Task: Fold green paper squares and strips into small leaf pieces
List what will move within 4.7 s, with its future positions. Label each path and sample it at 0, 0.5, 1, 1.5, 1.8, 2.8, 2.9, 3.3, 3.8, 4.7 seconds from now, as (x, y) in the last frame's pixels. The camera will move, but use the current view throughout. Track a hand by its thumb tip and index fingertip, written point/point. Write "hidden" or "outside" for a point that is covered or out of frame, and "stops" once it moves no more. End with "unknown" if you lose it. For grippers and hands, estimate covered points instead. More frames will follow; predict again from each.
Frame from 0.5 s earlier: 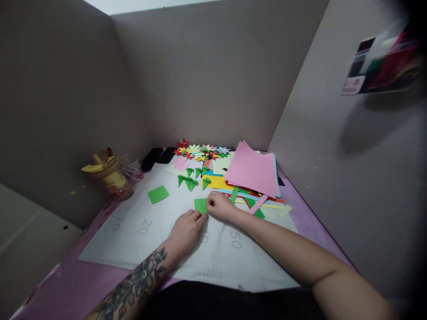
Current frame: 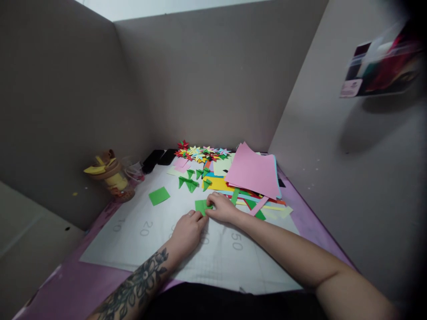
green paper square: (203, 207) (201, 205) (202, 207) (203, 206) (203, 207) (204, 206) (204, 206) (203, 206) (203, 207) (213, 214)
left hand: (200, 225)/(208, 220) (198, 225)/(207, 219) (193, 215)/(200, 211) (200, 210)/(198, 212) (200, 208)/(198, 211) (199, 207)/(198, 209) (199, 207)/(198, 210) (198, 206)/(197, 206) (195, 205)/(197, 205) (207, 205)/(203, 204)
right hand: (209, 209)/(209, 206) (214, 209)/(206, 211) (212, 212)/(204, 216) (210, 217)/(205, 220) (211, 217)/(205, 221) (211, 216)/(204, 220) (211, 217)/(204, 220) (210, 219)/(200, 217) (212, 216)/(206, 221) (211, 203)/(206, 195)

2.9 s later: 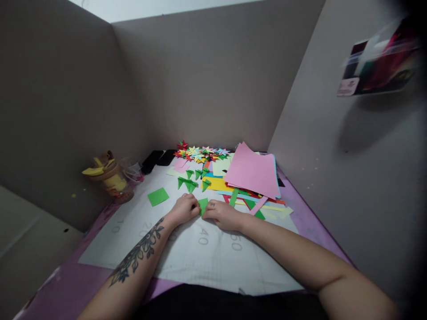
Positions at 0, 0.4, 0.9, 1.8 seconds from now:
green paper square: (203, 207) (202, 207) (202, 208) (212, 215)
right hand: (210, 218)/(203, 221) (209, 220)/(199, 218) (211, 217)/(205, 222) (210, 204)/(205, 196)

